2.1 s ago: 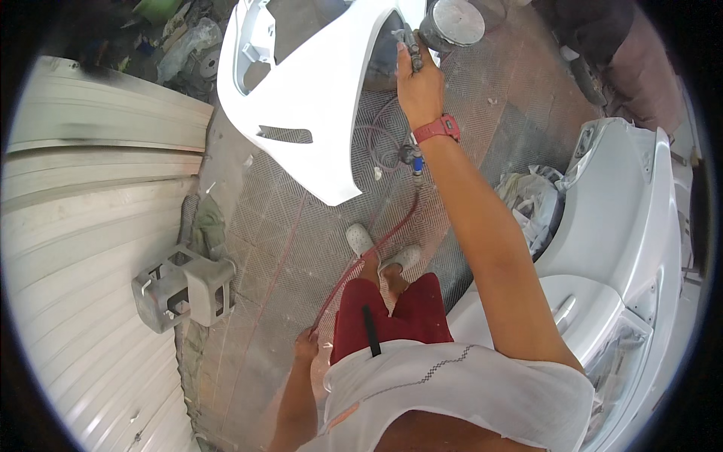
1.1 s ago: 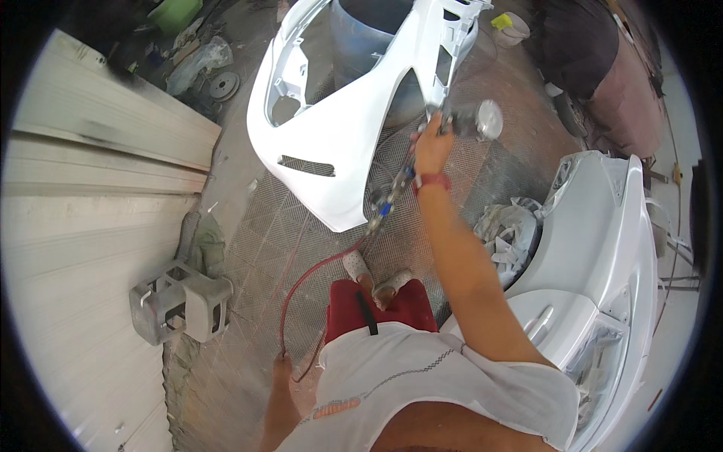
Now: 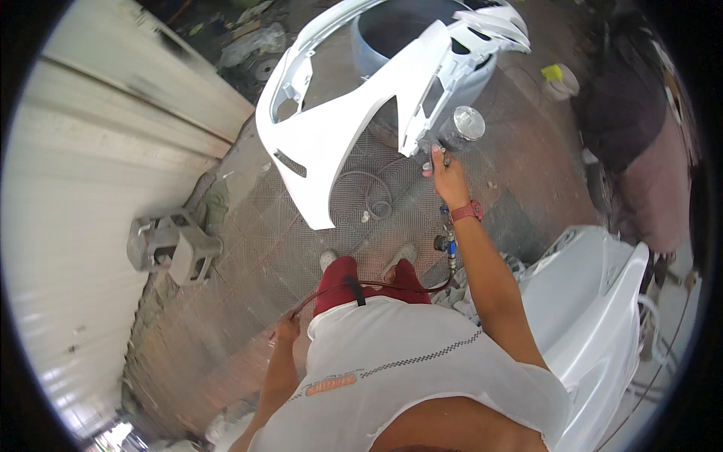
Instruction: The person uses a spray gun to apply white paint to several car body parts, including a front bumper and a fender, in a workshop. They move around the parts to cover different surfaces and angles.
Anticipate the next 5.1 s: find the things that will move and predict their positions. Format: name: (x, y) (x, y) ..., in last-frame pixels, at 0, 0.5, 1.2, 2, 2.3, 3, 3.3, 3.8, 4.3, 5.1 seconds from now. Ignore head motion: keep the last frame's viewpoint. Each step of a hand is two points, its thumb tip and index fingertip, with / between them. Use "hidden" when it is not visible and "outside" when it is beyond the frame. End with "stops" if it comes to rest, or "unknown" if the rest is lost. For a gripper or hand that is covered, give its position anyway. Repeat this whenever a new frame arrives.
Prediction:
metal spray gun with paint cup: (446, 139) (402, 84) (272, 144) (312, 47) (320, 38) (308, 33) (277, 35) (249, 66) outside (327, 40)
red air hose: (373, 285) (356, 275) (315, 281) (289, 254) (292, 246) (312, 240) (317, 233) (340, 227) (386, 153) (355, 242)
left hand: (297, 315)/(294, 311) (292, 323)/(286, 322) (279, 329)/(274, 327) (265, 332)/(262, 332) (265, 329)/(263, 329) (282, 328)/(280, 329) (286, 319)/(283, 319) (294, 337)/(293, 339) (328, 280)/(326, 284) (284, 383)/(281, 377)
right hand: (433, 148)/(434, 154) (398, 84)/(389, 97) (267, 155)/(277, 153) (301, 45)/(312, 67) (310, 38)/(321, 60) (296, 35)/(311, 56) (262, 49)/(288, 55) (240, 75)/(258, 86) outside (323, 31)/(319, 56)

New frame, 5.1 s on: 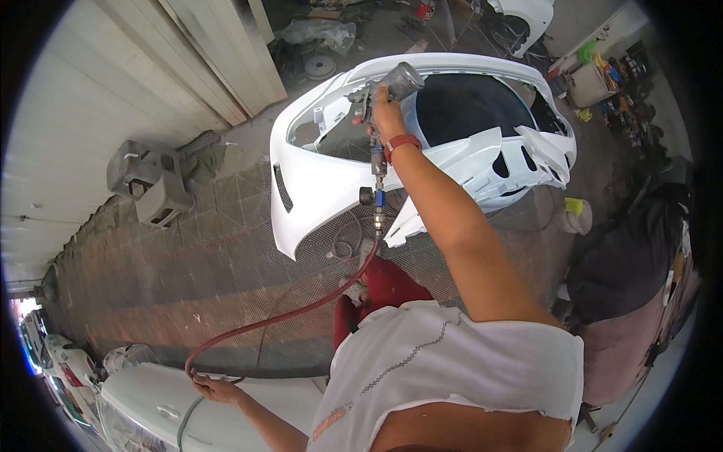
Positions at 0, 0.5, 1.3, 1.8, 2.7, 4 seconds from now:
metal spray gun with paint cup: (381, 93) (497, 73) (568, 88) (557, 82) (377, 57) (568, 75)
red air hose: (299, 312) (417, 276) (561, 207) (554, 205) (473, 259) (565, 192)
left hand: (193, 379)/(192, 370) (263, 388)/(256, 379) (507, 283)/(495, 288) (486, 292)/(474, 300) (385, 385)/(387, 382) (511, 265)/(500, 273)
right hand: (383, 82)/(364, 104) (492, 63)/(479, 83) (565, 85)/(560, 101) (554, 79)/(548, 91) (371, 66)/(377, 80) (563, 69)/(560, 84)

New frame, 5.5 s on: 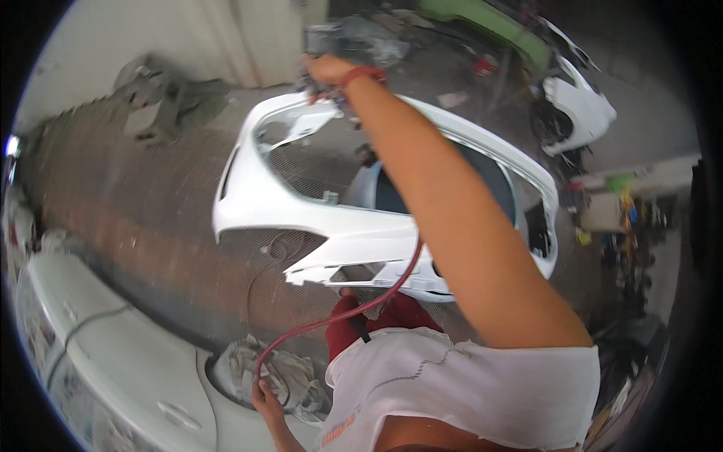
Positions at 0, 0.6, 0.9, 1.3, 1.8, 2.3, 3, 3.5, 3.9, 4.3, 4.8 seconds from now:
metal spray gun with paint cup: (317, 55) (551, 133) (584, 192) (571, 218) (568, 226) (567, 221) (583, 257) (565, 248) (540, 240) (571, 296) (549, 308)
red air hose: (352, 313) (465, 317) (510, 324) (529, 330) (526, 328) (529, 336) (534, 366) (482, 382) (455, 393) (457, 393) (443, 389)
left hand: (260, 380)/(266, 379) (310, 355)/(304, 355) (373, 365)/(364, 365) (418, 371)/(408, 372) (427, 378)/(418, 378) (438, 373)/(429, 373) (451, 359)/(443, 356) (374, 376)/(368, 373) (336, 390)/(335, 388) (353, 378)/(347, 377) (338, 384)/(331, 383)
right hand: (303, 56)/(310, 81) (545, 126)/(534, 140) (581, 184)/(569, 194) (567, 215)/(561, 219) (564, 220)/(557, 228) (565, 218)/(557, 227) (588, 259)/(577, 265) (562, 245)/(552, 251) (543, 241)/(526, 245) (569, 291)/(556, 295) (546, 316)/(532, 310)

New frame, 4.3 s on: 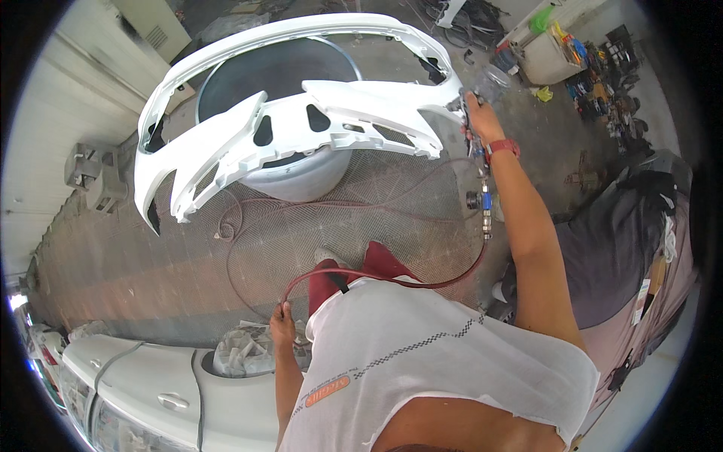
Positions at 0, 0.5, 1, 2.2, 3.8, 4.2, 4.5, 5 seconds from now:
metal spray gun with paint cup: (478, 98) (436, 116) (476, 161) (309, 85) (269, 70) (175, 136) (182, 114) (273, 48)
red air hose: (395, 281) (378, 282) (365, 287) (285, 277) (280, 287) (260, 299) (261, 301) (291, 266)
left hand: (287, 304)/(288, 308) (279, 317)/(280, 321) (272, 327)/(275, 328) (243, 334)/(253, 332) (240, 307)/(249, 307) (236, 320)/(246, 319) (235, 324)/(246, 324) (242, 307)/(250, 307)
right hand: (466, 92)/(460, 109) (429, 122)/(419, 132) (465, 162)/(455, 167) (297, 80)/(297, 107) (251, 81)/(272, 99) (164, 145)/(183, 156) (172, 121)/(189, 132) (253, 59)/(271, 75)

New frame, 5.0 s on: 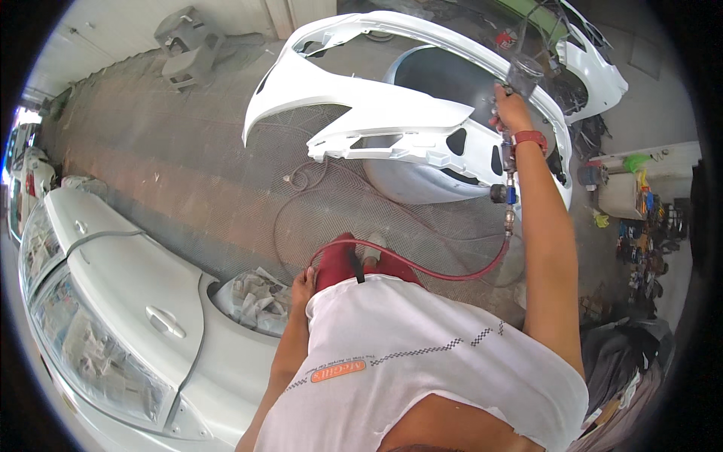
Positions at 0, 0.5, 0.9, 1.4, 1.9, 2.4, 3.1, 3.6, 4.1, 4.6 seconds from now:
metal spray gun with paint cup: (512, 89) (329, 43) (332, 74) (284, 139) (241, 154) (383, 133) (394, 33) (310, 32) (380, 15) (288, 37)
red air hose: (412, 264) (322, 246) (288, 248) (268, 223) (232, 233) (273, 224) (241, 181) (214, 165) (230, 148) (215, 166)
left hand: (310, 268)/(312, 271) (257, 265)/(267, 267) (240, 246)/(251, 252) (228, 242)/(239, 248) (204, 260)/(214, 265) (224, 223)/(233, 230) (181, 222)/(192, 226) (173, 206)/(182, 214) (188, 188)/(196, 197) (180, 198)/(187, 206)
right hand: (493, 82)/(492, 104) (308, 48)/(321, 69) (312, 79)/(324, 97) (272, 149)/(285, 140) (235, 164)/(244, 158) (356, 137)/(377, 133) (381, 23)/(375, 43) (301, 26)/(305, 47) (361, 11)/(374, 31) (274, 36)/(287, 50)

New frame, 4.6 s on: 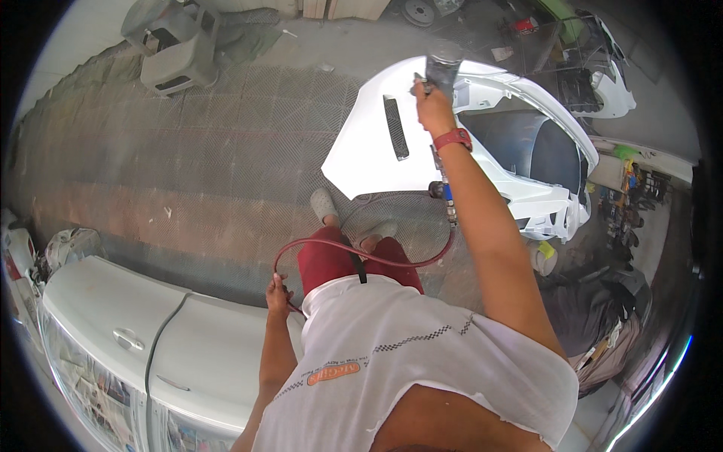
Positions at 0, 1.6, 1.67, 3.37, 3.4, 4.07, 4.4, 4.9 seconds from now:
metal spray gun with paint cup: (433, 84) (542, 346) (541, 344) (611, 257) (613, 256) (624, 215) (625, 201) (631, 178)
red air hose: (361, 254) (482, 310) (484, 308) (573, 261) (574, 259) (591, 232) (594, 221) (602, 204)
left hand: (276, 273)/(285, 276) (426, 266)/(409, 264) (432, 267)/(417, 266) (536, 261)/(527, 261) (536, 259)/(528, 259) (560, 245)/(554, 249) (568, 232)/(563, 235) (578, 213)/(575, 214)
right hand: (418, 80)/(422, 96) (539, 348)/(540, 340) (539, 347)/(540, 339) (609, 262)/(606, 256) (612, 260)/(608, 254) (624, 220)/(621, 211) (626, 206)/(623, 198) (631, 183)/(628, 175)

